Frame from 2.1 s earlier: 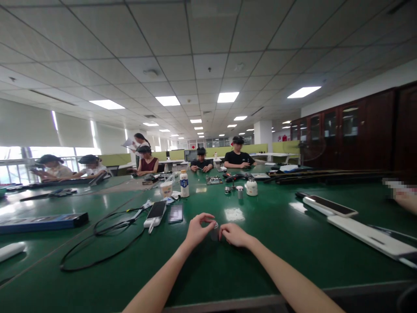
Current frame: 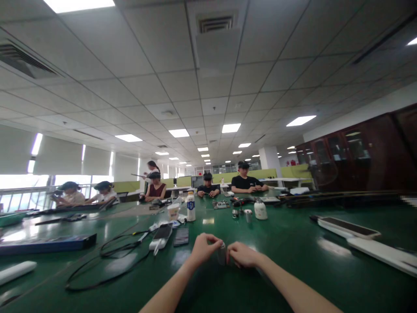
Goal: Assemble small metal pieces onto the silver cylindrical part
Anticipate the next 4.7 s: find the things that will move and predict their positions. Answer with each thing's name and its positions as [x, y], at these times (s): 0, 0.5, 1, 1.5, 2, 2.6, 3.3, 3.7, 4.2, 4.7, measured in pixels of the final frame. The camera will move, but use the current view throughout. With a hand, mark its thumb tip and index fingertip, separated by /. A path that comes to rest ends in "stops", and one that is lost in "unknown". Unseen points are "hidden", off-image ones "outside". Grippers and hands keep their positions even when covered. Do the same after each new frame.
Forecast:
left hand: [222, 238]/[221, 241] [224, 239]/[224, 240] [226, 239]/[226, 241] [228, 240]/[227, 241] [227, 241]/[228, 237] [224, 234]/[223, 226] [215, 238]/[216, 230] [227, 240]/[232, 231] [225, 240]/[230, 231] [228, 257]/[224, 244]
right hand: [232, 250]/[228, 260] [225, 258]/[226, 244] [222, 254]/[224, 249] [222, 255]/[224, 249] [221, 255]/[224, 250] [222, 259]/[227, 254] [224, 263]/[226, 257] [224, 263]/[228, 258] [224, 261]/[224, 254] [229, 227]/[223, 236]

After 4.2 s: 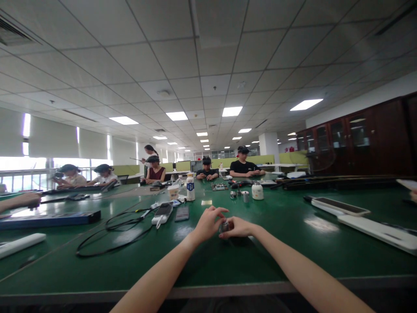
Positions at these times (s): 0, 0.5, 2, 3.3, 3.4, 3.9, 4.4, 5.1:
left hand: [224, 219]/[229, 212] [226, 233]/[223, 223] [228, 232]/[223, 231] stops
right hand: [222, 237]/[222, 232] [228, 208]/[222, 216] [234, 229]/[234, 227] [222, 218]/[221, 220] [222, 220]/[222, 222] [222, 219]/[222, 222] [229, 221]/[230, 222] [223, 215]/[223, 217]

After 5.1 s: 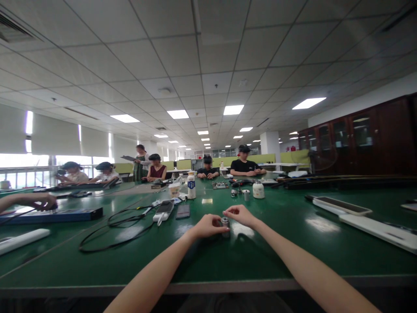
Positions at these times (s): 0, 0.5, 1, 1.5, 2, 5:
left hand: [229, 230]/[223, 229] [229, 230]/[224, 229] [229, 230]/[223, 229] [229, 229]/[224, 228] [229, 230]/[224, 229] [223, 188]/[221, 183]
right hand: [224, 212]/[224, 214] [223, 215]/[222, 216] [223, 217]/[222, 217] [224, 218]/[224, 219] [224, 214]/[225, 218] [233, 183]/[227, 182]

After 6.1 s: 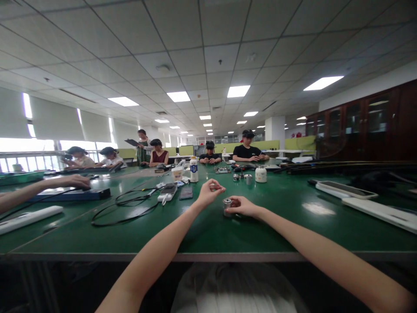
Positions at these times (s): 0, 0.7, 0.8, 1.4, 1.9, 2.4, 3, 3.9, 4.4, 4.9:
left hand: [225, 190]/[219, 187] [223, 206]/[222, 200] [225, 199]/[225, 193] [230, 198]/[228, 192] [231, 197]/[228, 192] [231, 199]/[230, 192] [232, 210]/[229, 195] [231, 212]/[230, 201] stops
right hand: [227, 212]/[223, 203] [227, 212]/[224, 204] [227, 213]/[224, 204] [227, 212]/[224, 203] [228, 212]/[224, 204] [230, 211]/[224, 200] [232, 195]/[225, 193] [227, 201]/[225, 188] [227, 200]/[223, 188] [226, 194]/[227, 184]

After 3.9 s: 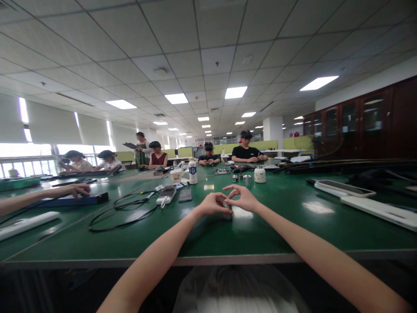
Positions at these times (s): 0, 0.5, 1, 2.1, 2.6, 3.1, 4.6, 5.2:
right hand: [226, 202]/[224, 190] [226, 201]/[222, 190] [225, 196]/[226, 186] [231, 198]/[230, 184] [226, 201]/[223, 190] [226, 203]/[225, 191] [227, 203]/[224, 189] [235, 207]/[233, 194]

